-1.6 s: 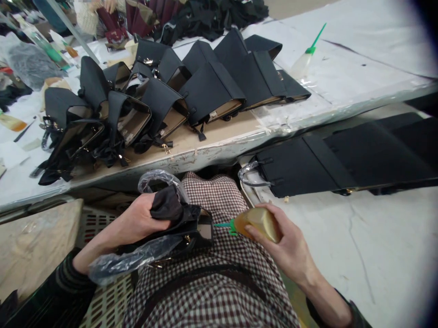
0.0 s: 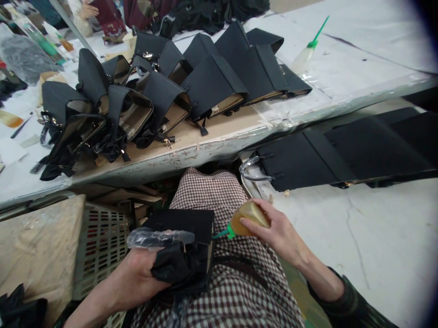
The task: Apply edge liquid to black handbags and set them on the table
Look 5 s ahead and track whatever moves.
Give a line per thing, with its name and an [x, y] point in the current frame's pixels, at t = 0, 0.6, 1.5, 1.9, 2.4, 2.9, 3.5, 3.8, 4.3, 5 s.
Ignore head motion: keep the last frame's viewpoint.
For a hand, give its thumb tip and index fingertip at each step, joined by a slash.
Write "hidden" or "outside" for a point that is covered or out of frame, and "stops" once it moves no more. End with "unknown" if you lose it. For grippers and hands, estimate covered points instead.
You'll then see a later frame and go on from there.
amber squeeze bottle with green nozzle: [248, 219] [250, 221] [257, 244] [252, 230] [252, 233] [291, 227] outside [257, 297] [267, 238] [300, 244]
black handbag with wrapped handles: [178, 251] [179, 252] [181, 254] [181, 251] [180, 249] [165, 241] [182, 251] [195, 251] [213, 225] [154, 271]
left hand: [179, 268]/[181, 279] [180, 272]/[189, 272] [181, 269]/[189, 271] [180, 265]/[190, 267] [182, 262]/[187, 266] [161, 214]/[161, 215] [140, 238]/[139, 221] [174, 234]/[167, 220] [200, 251]/[208, 227] [164, 238]/[152, 233]
right hand: [243, 217]/[247, 205] [246, 214]/[247, 209] [252, 236]/[247, 233] [245, 224]/[248, 217] [245, 234]/[248, 217] [300, 216]/[275, 218] [286, 292]/[245, 308] [269, 269]/[237, 267] [279, 219]/[261, 216] [324, 227]/[255, 225]

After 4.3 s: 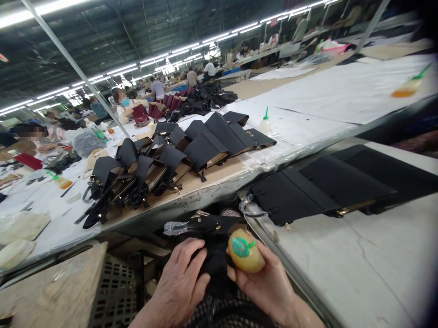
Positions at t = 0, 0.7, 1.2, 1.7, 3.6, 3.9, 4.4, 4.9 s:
amber squeeze bottle with green nozzle: [246, 251] [250, 242] [241, 239] [233, 236] [247, 249] [258, 246] [256, 239] [246, 233]
black handbag with wrapped handles: [211, 248] [170, 290] [185, 279] [181, 275] hidden hidden [189, 273] [189, 275]
left hand: [204, 275]/[208, 252] [177, 262]/[168, 258] [168, 245]/[168, 236] [171, 244]/[173, 238] unknown
right hand: [249, 235]/[241, 237] [258, 230]/[228, 235] unknown

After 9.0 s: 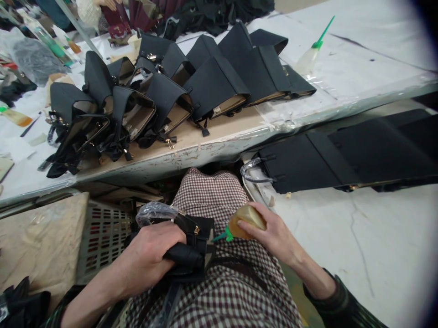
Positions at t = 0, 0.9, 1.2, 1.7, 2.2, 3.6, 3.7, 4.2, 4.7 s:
amber squeeze bottle with green nozzle: [246, 222] [253, 230] [250, 235] [252, 235] [260, 250] [258, 245] [259, 250] [262, 253] [254, 238]
black handbag with wrapped handles: [181, 248] [180, 259] [181, 262] [181, 262] [180, 260] [181, 258] [182, 258] [182, 258] [183, 253]
left hand: [176, 246]/[181, 258] [171, 266]/[183, 277] [170, 271]/[184, 282] [172, 270]/[185, 282] [172, 267]/[186, 276] [176, 261]/[188, 271] [177, 262]/[188, 272] [178, 263]/[184, 274] [177, 256]/[186, 266]
right hand: [241, 219]/[244, 209] [248, 227]/[251, 217] [243, 227]/[246, 225] [243, 226]/[247, 228] [253, 237]/[248, 241] [250, 237]/[250, 233] [252, 240]/[250, 238] [255, 242]/[251, 244] [250, 234]/[253, 225]

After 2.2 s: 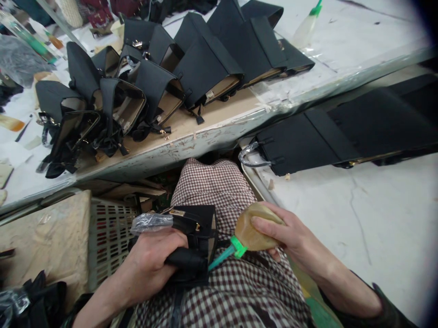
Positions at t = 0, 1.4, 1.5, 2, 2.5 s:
amber squeeze bottle with green nozzle: [257, 229] [257, 225] [257, 229] [261, 231] [253, 219]
left hand: [174, 250]/[188, 257] [178, 245]/[189, 253] [179, 246]/[189, 253] [179, 247]/[186, 256] [179, 241]/[187, 249]
right hand: [250, 217]/[246, 221] [248, 217]/[249, 214] [250, 220]/[249, 219] [253, 222]/[250, 224] [248, 215]/[252, 207]

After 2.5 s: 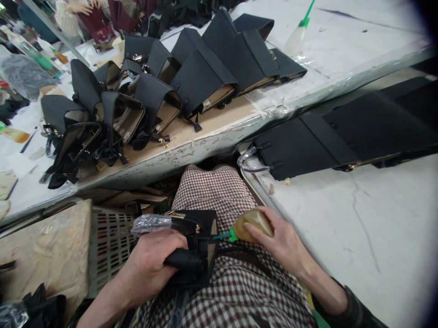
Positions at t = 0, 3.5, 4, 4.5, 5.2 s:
amber squeeze bottle with green nozzle: [253, 226] outside outside outside outside
black handbag with wrapped handles: [183, 248] outside stops
black handbag with wrapped handles: [301, 147] [301, 147] [301, 147] [304, 151] [339, 137]
black handbag with wrapped handles: [372, 128] [372, 128] [372, 128] [372, 128] [435, 119]
black handbag with wrapped handles: [417, 109] [417, 109] [417, 109] [417, 109] outside
left hand: [178, 251]/[186, 259] [291, 203]/[291, 197] unknown
right hand: [248, 222]/[251, 214] outside outside outside outside

